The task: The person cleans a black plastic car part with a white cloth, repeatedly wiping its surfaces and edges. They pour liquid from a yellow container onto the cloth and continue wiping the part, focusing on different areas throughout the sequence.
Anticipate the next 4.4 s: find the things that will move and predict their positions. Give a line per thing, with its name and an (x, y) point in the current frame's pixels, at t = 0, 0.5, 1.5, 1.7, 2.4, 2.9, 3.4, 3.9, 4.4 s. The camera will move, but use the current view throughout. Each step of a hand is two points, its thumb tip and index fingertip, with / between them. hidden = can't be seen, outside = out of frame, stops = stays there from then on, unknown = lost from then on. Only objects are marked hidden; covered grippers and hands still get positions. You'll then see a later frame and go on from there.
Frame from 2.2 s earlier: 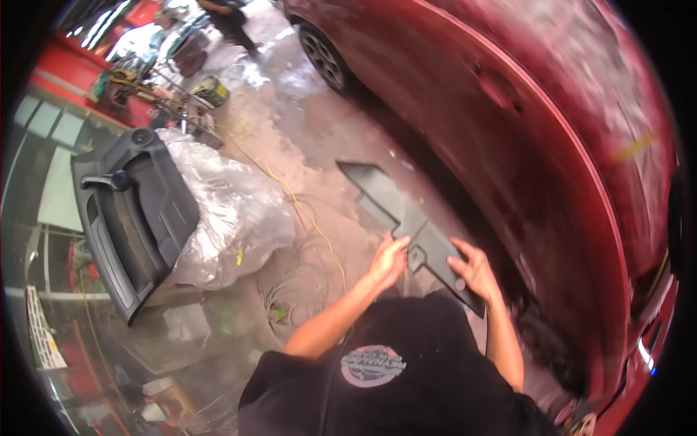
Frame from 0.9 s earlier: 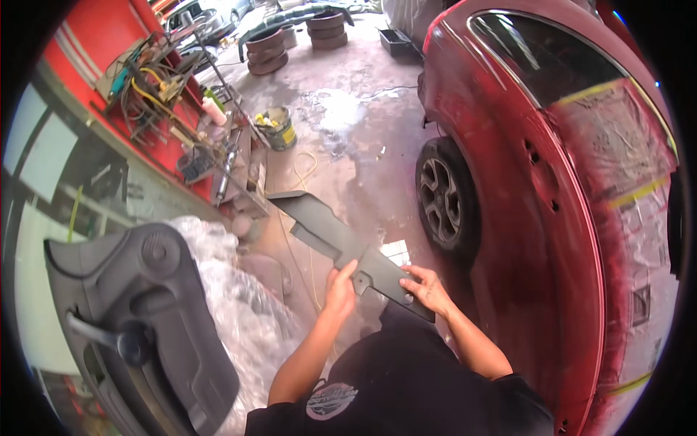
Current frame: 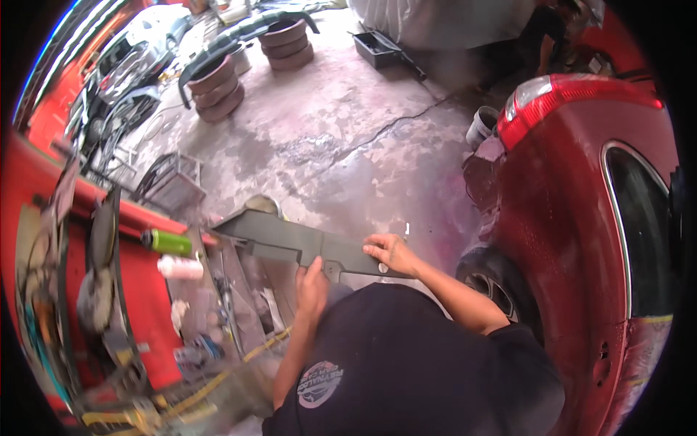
black plastic trim panel with pointed tip: (314, 245) (315, 115) (342, 30) (350, 27) (368, 24) (366, 29) (358, 44) (359, 48) (360, 52)
left hand: (318, 263)/(319, 254) (316, 120)/(320, 121) (339, 30)/(344, 35) (349, 25)/(351, 31) (357, 30)/(357, 36) (360, 26)/(362, 35) (358, 42)/(356, 46) (360, 46)/(357, 50) (360, 49)/(357, 54)
right hand: (366, 251)/(366, 247) (350, 143)/(354, 119) (360, 39)/(362, 34) (362, 34)/(366, 32) (375, 23)/(379, 28) (372, 23)/(377, 28) (374, 41)/(378, 45) (372, 62)/(374, 62) (374, 52)/(375, 51)

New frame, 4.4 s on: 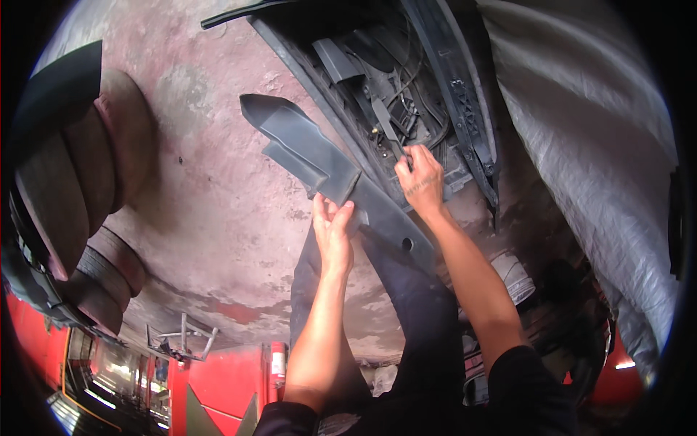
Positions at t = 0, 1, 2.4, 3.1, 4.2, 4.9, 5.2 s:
black plastic trim panel with pointed tip: (343, 182) (306, 161) (258, 121) (252, 112) (243, 112) (150, 310) (207, 393)
black plastic trim panel with square end: (368, 96) (359, 174) (340, 180) (336, 179) (329, 180) (248, 389) (255, 426)
curved black wiper arm: (457, 93) (457, 93) (447, 65) (447, 81) (461, 86) (465, 193) (385, 258)
long black wiper arm: (474, 98) (474, 98) (459, 63) (460, 83) (472, 82) (494, 156) (337, 162)
left hand: (348, 205)/(331, 187) (364, 199)/(339, 181) (358, 196)/(314, 185) (350, 194)/(310, 175) (347, 191)/(307, 175) (282, 358)/(250, 323) (270, 407)/(253, 385)
right hand: (403, 160)/(407, 152) (394, 243)/(393, 232) (455, 130)/(464, 105) (448, 132)/(462, 114) (466, 158)/(474, 135) (486, 402)/(485, 381) (457, 430)/(447, 414)

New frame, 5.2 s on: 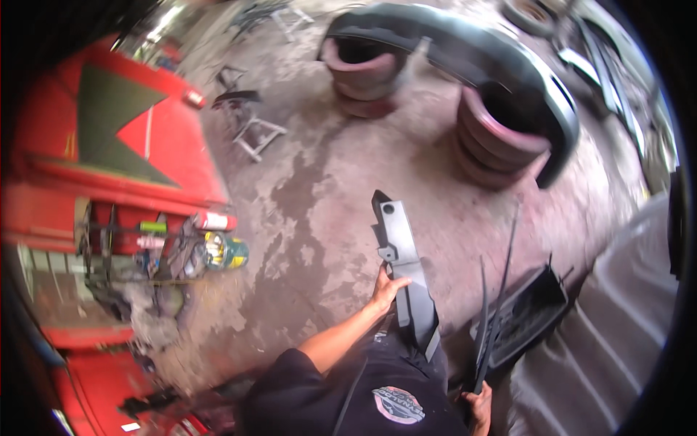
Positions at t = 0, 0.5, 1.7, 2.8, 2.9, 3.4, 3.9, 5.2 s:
black plastic trim panel with pointed tip: (379, 207) (253, 197) (198, 125) (174, 95) (177, 96) (200, 96) (213, 99) (217, 98)
black plastic trim panel with square end: (406, 267) (298, 222) (230, 108) (199, 84) (200, 85) (212, 84) (222, 86) (226, 84)
curved black wiper arm: (482, 327) (354, 213) (227, 45) (205, 40) (205, 46) (214, 75) (223, 85) (219, 82)
long black wiper arm: (501, 300) (405, 181) (286, 45) (233, 52) (231, 58) (242, 91) (251, 99) (246, 102)
left hand: (409, 279)/(395, 258) (300, 223)/(290, 220) (222, 110)/(221, 114) (202, 80)/(194, 92) (203, 80)/(196, 92) (214, 79)/(209, 89) (224, 77)/(220, 89) (227, 76)/(223, 88)
right hand: (464, 395)/(467, 383) (411, 264)/(408, 257) (257, 46)/(259, 50) (224, 37)/(225, 41) (222, 42)/(224, 46) (228, 71)/(229, 75) (238, 76)/(239, 80) (233, 82)/(231, 83)

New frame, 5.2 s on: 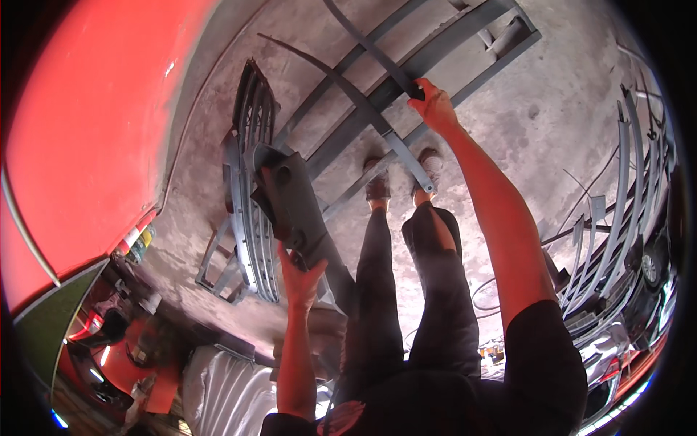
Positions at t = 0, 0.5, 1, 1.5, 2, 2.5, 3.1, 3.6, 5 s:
black plastic trim panel with pointed tip: (264, 169) (259, 147) (302, 128) (441, 280) (521, 396) (501, 381) (490, 394) (463, 411) (495, 400)
black plastic trim panel with square end: (307, 229) (315, 223) (369, 230) (500, 356) (444, 379) (445, 400) (425, 392) (422, 410) (448, 380)
long black wiper arm: (383, 60) (402, 75) (402, 75) (402, 75) (402, 75) hidden hidden hidden hidden
left hand: (324, 261)/(284, 233) (331, 245)/(291, 211) (340, 237)/(334, 211) (424, 304)/(434, 251) (479, 400)/(506, 400) (488, 383)/(506, 380) (490, 397)/(496, 393) (465, 413)/(465, 408) (490, 403)/(498, 400)
right hand: (409, 100)/(415, 78) (354, 239)/(361, 185) (379, 294)/(403, 235) (463, 375)/(493, 344) (438, 384)/(437, 367) (436, 401)/(439, 393) (423, 392)/(420, 388) (419, 411)/(417, 406) (443, 382)/(444, 378)

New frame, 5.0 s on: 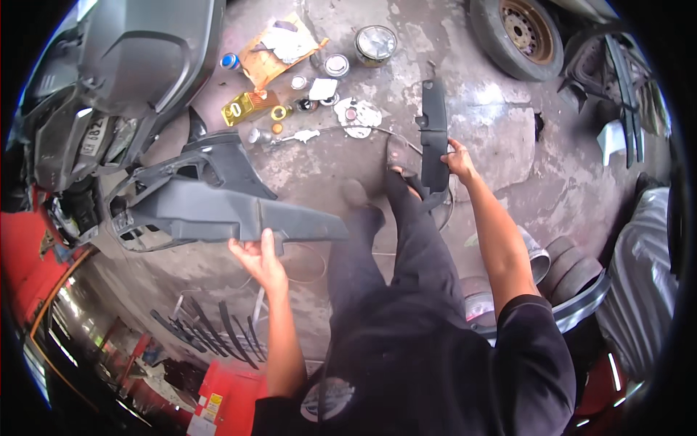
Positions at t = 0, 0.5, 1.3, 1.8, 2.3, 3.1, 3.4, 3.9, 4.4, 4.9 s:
black plastic trim panel with pointed tip: (251, 216) (320, 185) (313, 174) (259, 137) (230, 138) (327, 238) (318, 252) (328, 244) (310, 247) (312, 278)
black plastic trim panel with square end: (435, 140) (408, 116) (411, 123) stops
white cloth: (285, 44) (285, 44) (278, 38) (262, 74) (224, 108) (293, 132) (365, 176) (367, 56) (434, 270) (362, 238)
left hand: (267, 232)/(241, 228) (321, 187)/(310, 194) (321, 177)/(311, 182) (280, 161)/(260, 145) (261, 196)/(234, 143) (341, 273)/(322, 234) (340, 303)/(319, 240) (341, 294)/(316, 267) (322, 292)/(294, 268) (333, 320)/(312, 285)
right hand: (443, 159)/(443, 141) (428, 131)/(426, 118) (298, 38)/(292, 34) (284, 64)/(286, 54) (219, 128)/(195, 110) (321, 218)/(276, 202) (340, 214)/(331, 195) (363, 99)/(372, 103) (429, 237)/(428, 188) (363, 256)/(354, 246)

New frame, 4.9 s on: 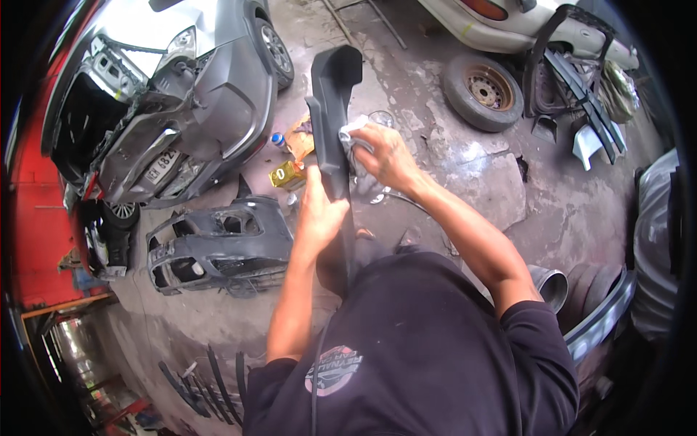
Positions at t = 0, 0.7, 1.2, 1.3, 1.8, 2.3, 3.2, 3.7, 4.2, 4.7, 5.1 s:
black plastic trim panel with pointed tip: (335, 161) (346, 165) (339, 158) (347, 146) (336, 146) (331, 139) (331, 142) (326, 149) (303, 154) (307, 149) (313, 149)
white cloth: (357, 140) (348, 151) (371, 141) (355, 104) (357, 133) (383, 166) (349, 146) (350, 157) (366, 181) (379, 169) (381, 166)
left hand: (346, 202)/(335, 175) (345, 193)/(335, 160) (356, 181)/(342, 147) (358, 176)/(345, 140) (346, 175)/(336, 136) (349, 164)/(327, 132) (346, 170)/(331, 141) (346, 177)/(326, 145) (323, 159)/(300, 140) (316, 155)/(312, 143) (318, 156)/(317, 146)
right hand: (357, 142)/(352, 129) (355, 164)/(344, 154) (368, 133)/(355, 121) (360, 127)/(354, 107) (346, 151)/(332, 139) (382, 129)/(368, 124) (364, 159)/(348, 148) (363, 165)/(346, 158) (363, 208)/(344, 200) (350, 202)/(337, 191) (362, 190)/(347, 179)

